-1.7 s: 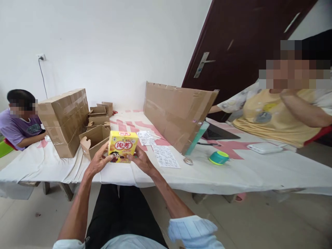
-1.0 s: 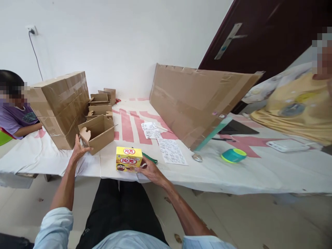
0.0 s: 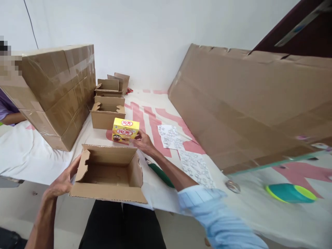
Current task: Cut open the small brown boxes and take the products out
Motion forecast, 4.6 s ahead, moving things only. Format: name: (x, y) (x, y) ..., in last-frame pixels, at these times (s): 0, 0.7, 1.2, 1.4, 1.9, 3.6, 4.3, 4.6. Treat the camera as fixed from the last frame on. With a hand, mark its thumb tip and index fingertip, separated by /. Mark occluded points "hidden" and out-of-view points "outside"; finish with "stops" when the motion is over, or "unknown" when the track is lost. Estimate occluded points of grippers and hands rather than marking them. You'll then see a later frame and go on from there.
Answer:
yellow snack box: (126, 131) (112, 117) (112, 114) (110, 118) stops
small open brown cardboard box: (109, 173) (112, 181) (113, 178) (113, 177) (114, 178) (87, 182) (88, 184) (89, 174)
left hand: (84, 185)/(84, 152) (84, 193)/(82, 156) (88, 189)/(84, 154) (89, 193)/(83, 153) (90, 203)/(84, 159) (67, 196)/(71, 179) (69, 202)/(71, 181) (69, 202)/(71, 182)
right hand: (127, 139)/(130, 133) (114, 124)/(118, 121) (113, 121)/(120, 116) (118, 124)/(121, 122) (144, 157)/(135, 164) (115, 215)/(102, 211) (111, 221)/(107, 222) (106, 223)/(112, 226)

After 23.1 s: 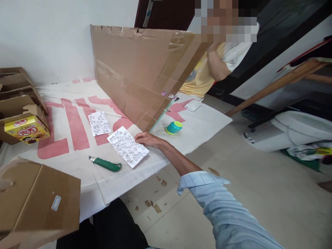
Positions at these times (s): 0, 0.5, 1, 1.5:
small open brown cardboard box: hidden (38, 189) (34, 212) (34, 212)
larger white sticker sheet: (128, 147) (131, 164) (137, 194) outside

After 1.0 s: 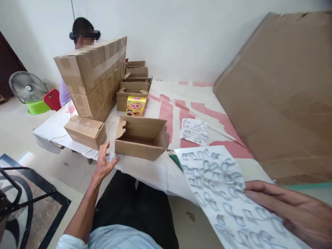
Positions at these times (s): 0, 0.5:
larger white sticker sheet: (228, 197) (151, 190)
left hand: (119, 158)/(111, 142) (123, 187)/(131, 184)
right hand: (229, 187)/(234, 190) (161, 185)/(166, 183)

